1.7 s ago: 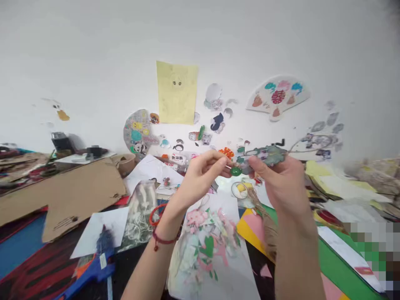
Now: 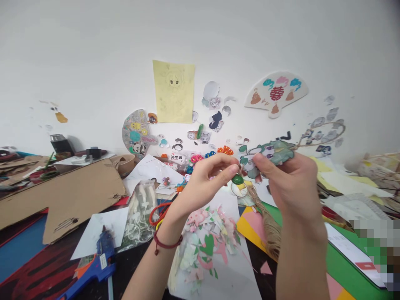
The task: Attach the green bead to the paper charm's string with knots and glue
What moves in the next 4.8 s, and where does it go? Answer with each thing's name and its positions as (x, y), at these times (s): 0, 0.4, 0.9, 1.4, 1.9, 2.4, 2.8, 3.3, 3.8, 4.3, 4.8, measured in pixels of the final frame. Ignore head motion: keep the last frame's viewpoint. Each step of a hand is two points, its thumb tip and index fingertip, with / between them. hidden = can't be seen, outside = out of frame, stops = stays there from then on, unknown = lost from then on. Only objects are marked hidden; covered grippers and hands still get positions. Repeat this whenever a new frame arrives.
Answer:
green bead: (238, 179) (239, 181) (238, 180) (238, 180) (232, 172) (225, 166) (227, 169) (230, 167) (229, 175) (231, 177) (233, 179)
paper character charm with string: (269, 156) (269, 155) (268, 155) (267, 155) (243, 152) (223, 150) (228, 147) (237, 154) (232, 157) stops
left hand: (241, 166)/(240, 171) (241, 166)/(239, 175) (242, 165)/(237, 173) (241, 166)/(239, 174) (233, 156)/(233, 168) (227, 153)/(226, 159) (230, 155)/(229, 163) (225, 152)/(226, 161) (229, 166)/(225, 162) (228, 170)/(228, 171) (232, 171)/(226, 172)
right hand: (251, 156)/(257, 165) (253, 156)/(258, 167) (252, 156)/(258, 165) (250, 156)/(256, 166) (240, 153)/(260, 136) (229, 164)/(231, 166) (227, 166)/(231, 167) (236, 163)/(239, 166) (231, 169)/(233, 173) (230, 168)/(233, 172) (231, 172)/(234, 174)

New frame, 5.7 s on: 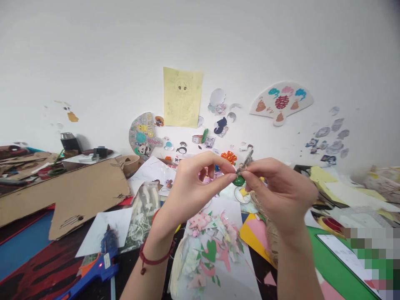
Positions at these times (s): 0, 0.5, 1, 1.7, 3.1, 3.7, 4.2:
green bead: (239, 180) (206, 260) (206, 260) (198, 239) (198, 250) stops
paper character charm with string: (246, 159) (232, 171) (229, 170) (207, 233) (203, 242) (203, 245) (201, 240)
left hand: (238, 175)/(234, 175) (228, 172)/(230, 172) (219, 189)/(214, 196) (199, 247)/(200, 240) (198, 262)/(199, 254) (197, 263)/(201, 259) (196, 257)/(198, 256)
right hand: (241, 172)/(244, 176) (233, 170)/(236, 172) (234, 168)/(235, 169) (208, 242)/(211, 248) (205, 255)/(206, 263) (204, 260)/(205, 264) (205, 253)/(204, 255)

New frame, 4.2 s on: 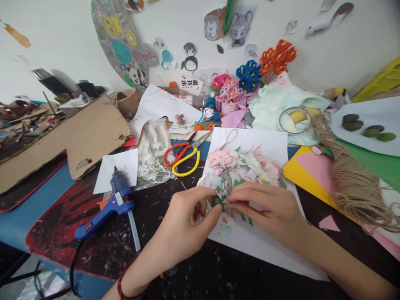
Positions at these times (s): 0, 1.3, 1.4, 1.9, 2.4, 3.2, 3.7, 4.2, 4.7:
green bead: (217, 202) (223, 201) (223, 201) (221, 201) hidden hidden hidden (236, 203) (235, 204)
paper character charm with string: (225, 186) (227, 184) (227, 184) (228, 185) (228, 184) (231, 178) stops
left hand: (218, 205)/(221, 202) (216, 199)/(227, 192) (218, 199)/(228, 191) (221, 200)/(225, 196) (219, 190)/(222, 198) (228, 189)/(221, 198) (231, 192)/(225, 196) (230, 196)/(228, 197) (232, 200)/(228, 197)
right hand: (231, 202)/(230, 206) (233, 199)/(229, 203) (235, 196)/(230, 204) (236, 195)/(231, 200) (233, 196)/(231, 197) (232, 193)/(232, 198) (234, 198)/(231, 201) (236, 200)/(234, 204) (236, 202)/(233, 205)

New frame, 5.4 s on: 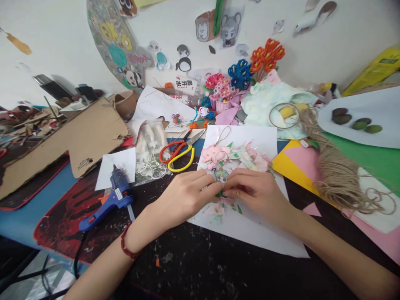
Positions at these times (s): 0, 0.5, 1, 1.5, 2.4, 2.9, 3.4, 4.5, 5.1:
green bead: (219, 194) (219, 196) (218, 198) (218, 200) (219, 201) (219, 200) (223, 204) (222, 203) (223, 200)
left hand: (221, 194)/(220, 190) (221, 195)/(223, 190) (219, 193)/(218, 194) (217, 207)/(220, 199) (221, 206)/(219, 198) (223, 207)/(219, 197) (227, 211)/(217, 201) (220, 200)/(219, 199) (219, 196)/(216, 198)
right hand: (224, 191)/(226, 195) (225, 189)/(224, 193) (224, 191)/(224, 194) (228, 200)/(222, 197) (227, 200)/(226, 203) (227, 199)/(227, 201) (228, 198)/(225, 202) (226, 198)/(227, 200) (223, 203)/(224, 198)

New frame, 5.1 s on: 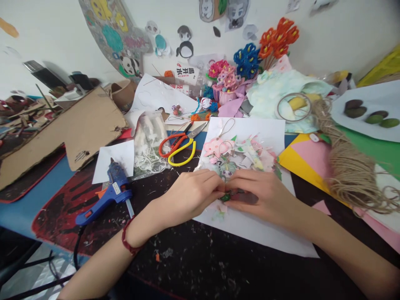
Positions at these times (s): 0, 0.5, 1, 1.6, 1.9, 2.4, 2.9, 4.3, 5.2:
green bead: (226, 197) (227, 194) (225, 195) (226, 193) (228, 191) (228, 191) (225, 193) (219, 182) hidden
left hand: (222, 192)/(219, 194) (223, 191)/(220, 194) (222, 190)/(220, 195) (225, 189)/(220, 193) (226, 190)/(222, 194) (225, 190)/(222, 191) (221, 192)/(222, 190) (229, 195)/(223, 181) (230, 188)/(227, 184)
right hand: (226, 199)/(227, 195) (228, 197)/(227, 192) (227, 197)/(225, 193) (224, 197)/(226, 191) (226, 197)/(226, 191) (229, 195)/(229, 187) (232, 192)/(233, 194) (230, 187)/(229, 191) (231, 185)/(228, 188)

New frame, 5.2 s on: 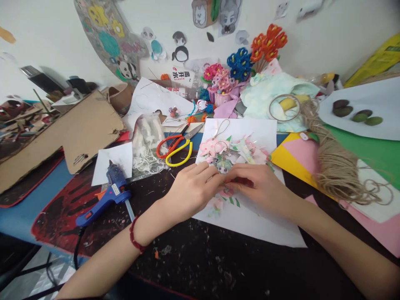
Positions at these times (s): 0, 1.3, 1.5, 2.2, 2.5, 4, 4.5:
left hand: (224, 185)/(222, 182) (226, 187)/(218, 186) (224, 182)/(216, 189) (223, 188)/(218, 187) (226, 187)/(219, 189) (225, 185)/(219, 190) (221, 187)/(216, 190)

